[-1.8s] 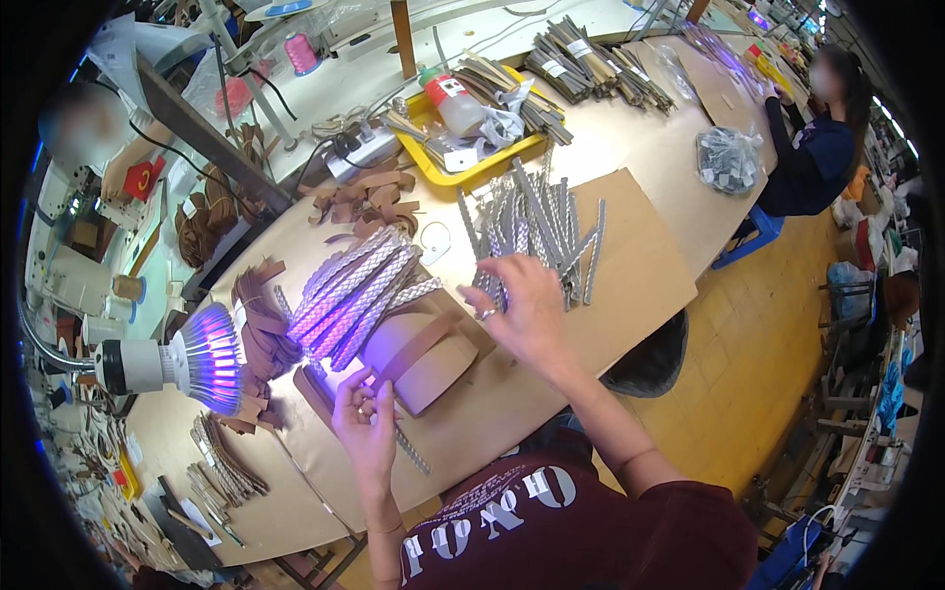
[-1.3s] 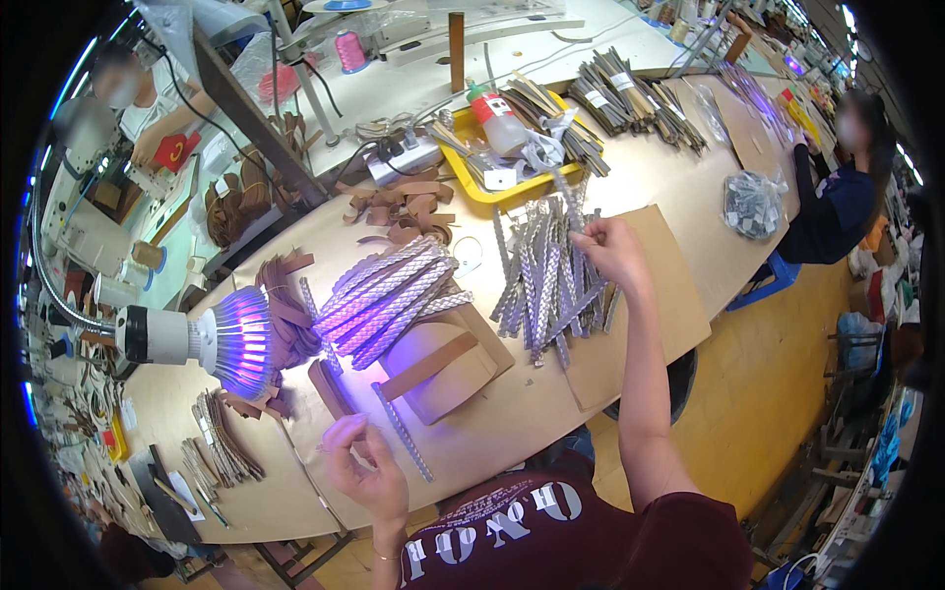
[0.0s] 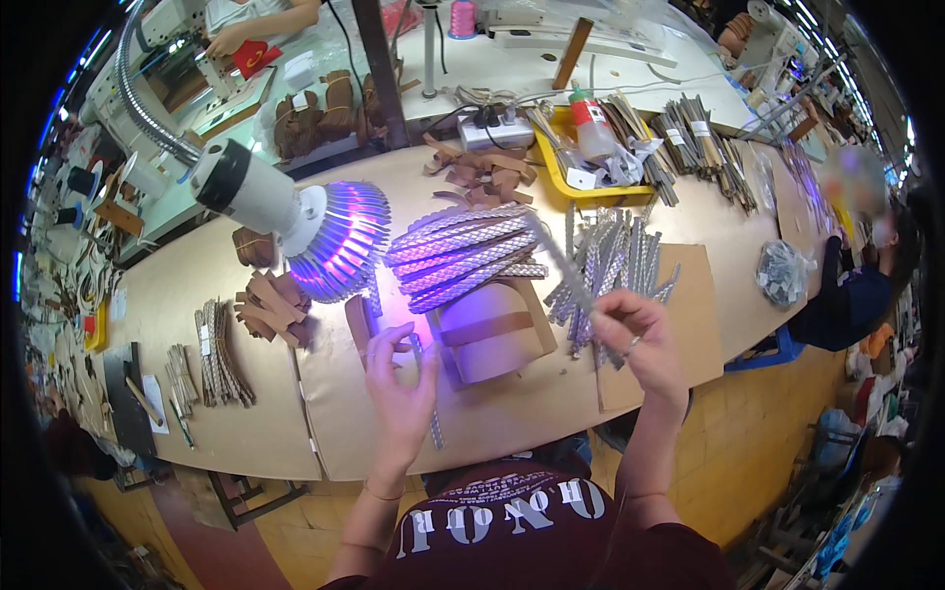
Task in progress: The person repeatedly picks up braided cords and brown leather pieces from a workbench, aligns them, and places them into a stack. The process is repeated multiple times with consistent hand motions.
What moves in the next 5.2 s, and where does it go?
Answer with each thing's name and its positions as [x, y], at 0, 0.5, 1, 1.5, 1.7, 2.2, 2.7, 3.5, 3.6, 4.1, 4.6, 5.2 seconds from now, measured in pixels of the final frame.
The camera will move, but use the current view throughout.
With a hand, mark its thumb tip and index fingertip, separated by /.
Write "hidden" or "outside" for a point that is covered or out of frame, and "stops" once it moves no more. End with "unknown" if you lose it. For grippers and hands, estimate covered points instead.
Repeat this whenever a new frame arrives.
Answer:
silver braided cord: [573, 280] [683, 284] stops
silver braided cord: hidden hidden [642, 274] [680, 292] [626, 293] [535, 336] [494, 336] [522, 301] [525, 300] [507, 328] [492, 331] [489, 331]
left hand: [429, 350]/[411, 331] [511, 389]/[497, 344] [507, 385]/[499, 344] [505, 390]/[498, 349] [519, 401]/[502, 352] [484, 377]/[483, 373] [463, 363]/[451, 339] [459, 365]/[451, 323] [460, 356]/[447, 317] [450, 359]/[437, 330] [503, 378]/[479, 343] [507, 381]/[479, 340]
right hand: [601, 316]/[597, 310] [692, 284]/[706, 283] [674, 229]/[674, 241] [727, 251]/[724, 265] [673, 244]/[674, 260] [627, 289]/[665, 253] [502, 333]/[511, 333] [564, 248]/[602, 224] [570, 251]/[615, 225] [506, 326]/[517, 312] [483, 323]/[497, 315] [483, 324]/[496, 315]

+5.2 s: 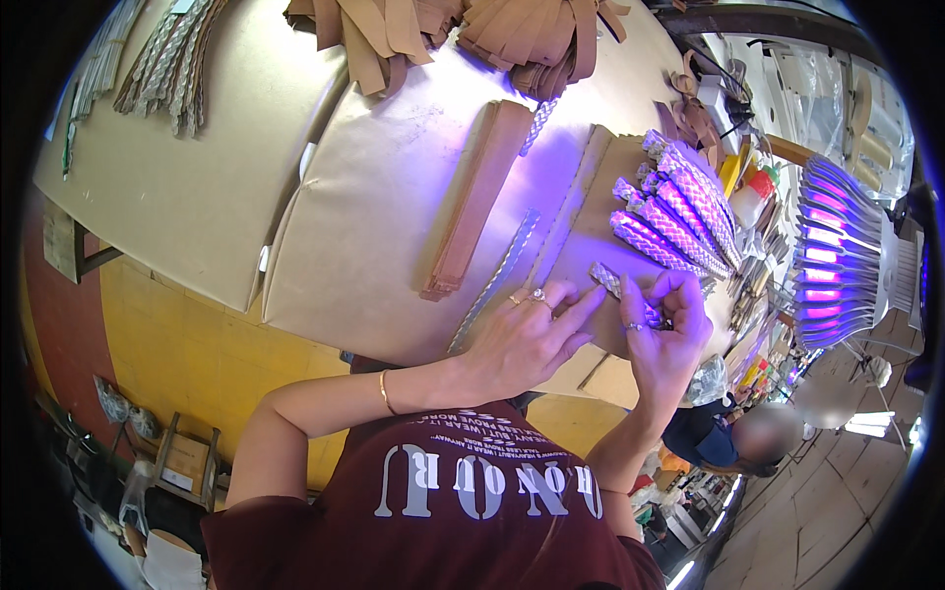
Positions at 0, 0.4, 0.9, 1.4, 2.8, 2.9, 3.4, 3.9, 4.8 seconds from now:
brown leather strip: hidden hidden hidden hidden [579, 288] [578, 289] [561, 284] [621, 324] hidden
silver braided cord: [628, 296] [628, 294] [642, 310] [636, 306] [595, 288] [593, 289] [575, 281] [637, 327] hidden
left hand: [582, 339]/[601, 287] [581, 339]/[597, 284] [582, 350]/[595, 283] [573, 344]/[589, 274] [549, 340]/[543, 256] [546, 340]/[541, 256] [538, 352]/[546, 262] [577, 367]/[623, 338] [672, 243]/[711, 170]
right hand: [627, 284]/[651, 295] [625, 282]/[651, 295] [657, 319]/[682, 316] [662, 317]/[671, 328] [629, 292]/[635, 294] [626, 293]/[634, 297] [604, 284]/[607, 278] [687, 324]/[687, 320] [682, 305]/[679, 309]

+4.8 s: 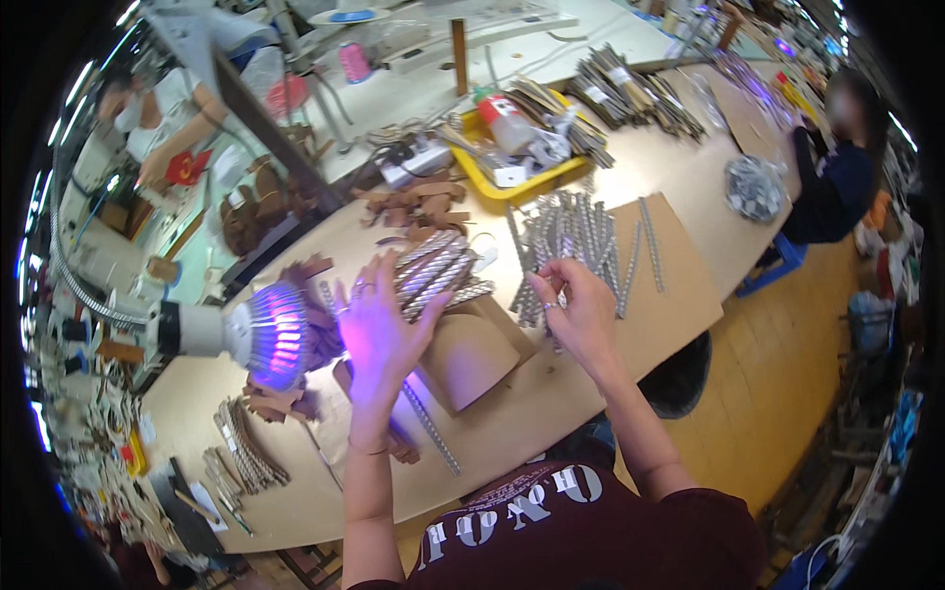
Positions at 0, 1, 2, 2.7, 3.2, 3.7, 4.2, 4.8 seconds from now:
brown leather strip: hidden hidden [362, 405] [416, 441] [462, 349] stops
silver braided cord: hidden hidden hidden hidden hidden [595, 228] [669, 196] [456, 323]
left hand: [444, 296]/[387, 252] [376, 413]/[358, 405] [354, 392]/[348, 385] [377, 441]/[368, 439] [411, 386]/[398, 375] [378, 417]/[371, 408] [438, 416]/[434, 411] [423, 393]/[427, 371]
right hand: [539, 277]/[551, 275] [603, 279]/[608, 268] [375, 427]/[363, 395] [444, 460]/[427, 438] [516, 303]/[521, 286] [589, 227]/[601, 234] [681, 183]/[676, 186] [479, 292]/[478, 302]

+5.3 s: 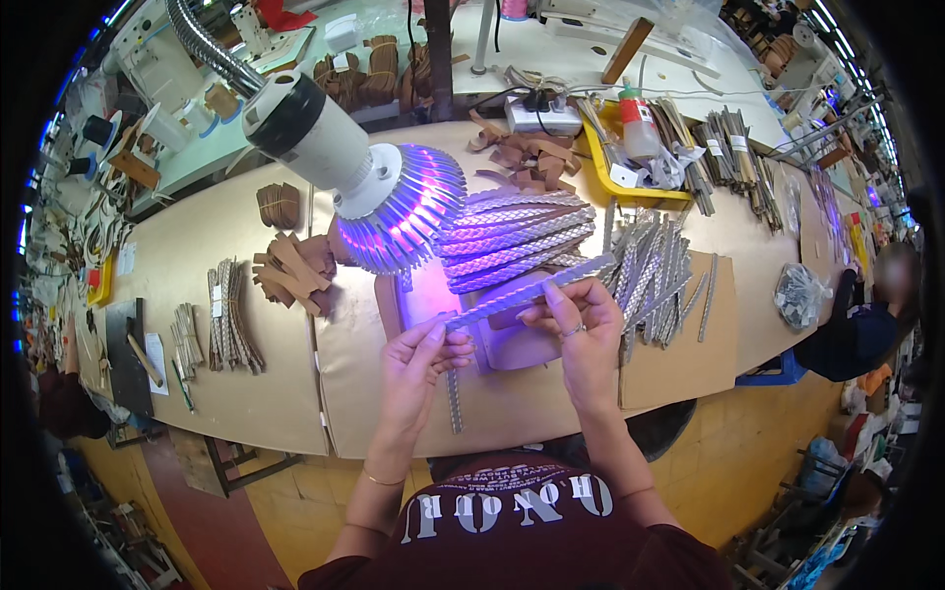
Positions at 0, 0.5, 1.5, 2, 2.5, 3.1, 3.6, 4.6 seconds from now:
silver braided cord: [524, 294] [560, 307] [457, 289] [589, 268] [531, 322] [528, 316] [527, 315] [553, 311]
left hand: [434, 327]/[454, 320] [483, 322]/[503, 322] [362, 313]/[353, 285] [478, 409]/[489, 371] [541, 383]/[524, 346] [556, 387]/[537, 347] [555, 387]/[537, 347] [556, 364]/[530, 324]
right hand: [553, 289]/[552, 294] [602, 290]/[615, 279] [494, 285]/[494, 235] [593, 263]/[573, 248] [525, 319]/[531, 297] [526, 313]/[531, 281] [524, 312]/[530, 276] [542, 313]/[568, 296]

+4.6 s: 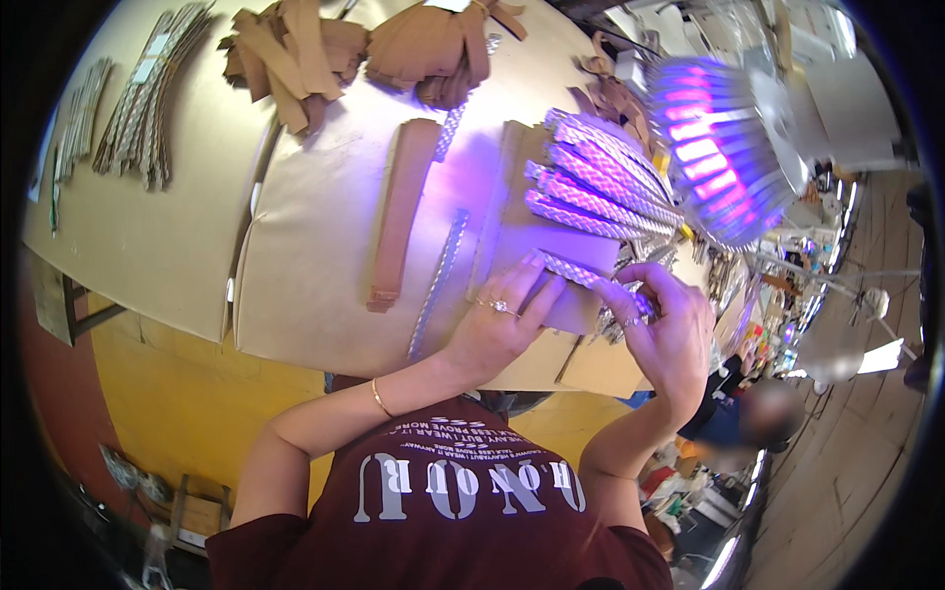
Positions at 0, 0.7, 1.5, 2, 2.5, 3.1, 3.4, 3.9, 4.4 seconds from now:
silver braided cord: [594, 280] [576, 275] [568, 271] [571, 275] [586, 281] [569, 271] [567, 275] [577, 273] [575, 285]
left hand: [544, 323]/[555, 276] [536, 332]/[541, 272] [538, 341]/[553, 265] [531, 342]/[554, 267] [531, 348]/[555, 272] [528, 348]/[555, 276] [527, 348]/[553, 277] [535, 358]/[576, 284] [533, 350]/[550, 279]
right hand: [602, 285]/[629, 281] [593, 279]/[615, 288] [589, 276]/[591, 288] [591, 288]/[589, 294] [623, 297]/[629, 300] [598, 282]/[587, 282] [591, 288]/[584, 293] [599, 280]/[595, 280] [610, 293]/[622, 297]

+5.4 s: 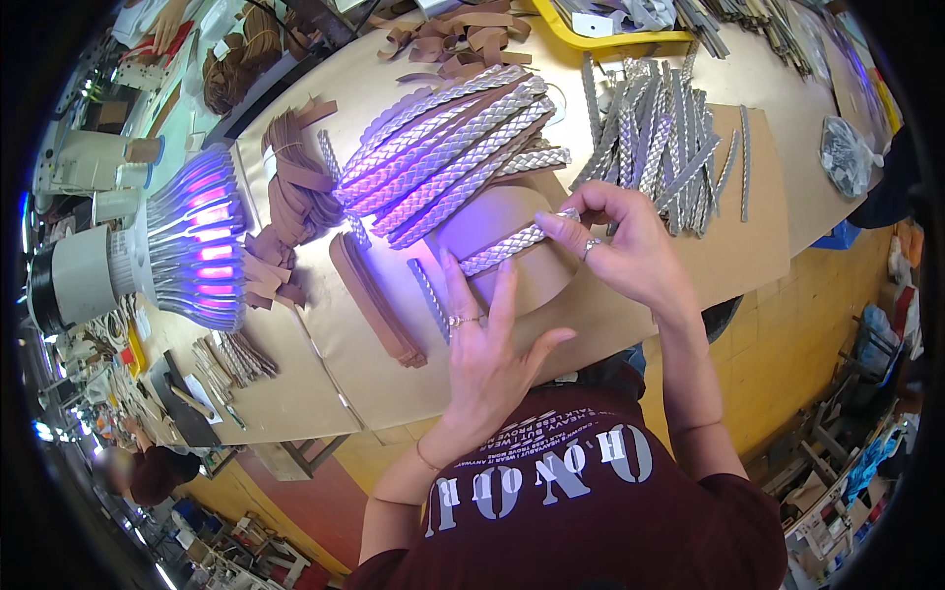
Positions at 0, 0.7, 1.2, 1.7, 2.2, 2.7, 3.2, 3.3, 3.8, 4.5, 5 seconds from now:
brown leather strip: [506, 257] [506, 257] [519, 241] [505, 254] [511, 247] [489, 262] [421, 156] [422, 158] hidden hidden hidden
silver braided cord: [514, 243] [510, 246] [518, 231] [512, 238] [517, 232] [500, 241] [434, 139] [435, 142] hidden hidden hidden
brown leather strip: hidden hidden hidden hidden hidden hidden hidden hidden [391, 290] [392, 302] [385, 326]
left hand: [563, 332]/[502, 257] [560, 320]/[486, 247] [556, 296]/[496, 237] [573, 328]/[491, 273] [554, 315]/[468, 262] [421, 275]/[421, 239] [368, 197]/[373, 196] [363, 214]/[363, 206] [362, 237]/[346, 224] [368, 273]/[352, 256] [368, 354]/[366, 346]
right hand: [540, 226]/[560, 223] [532, 225]/[547, 224] [567, 189]/[550, 197] [597, 200]/[591, 196] [574, 201]/[576, 207] [598, 204]/[597, 206] [534, 81]/[542, 68] [534, 80]/[545, 67] [479, 261]/[484, 246] [376, 312]/[373, 254] [365, 333]/[371, 306]

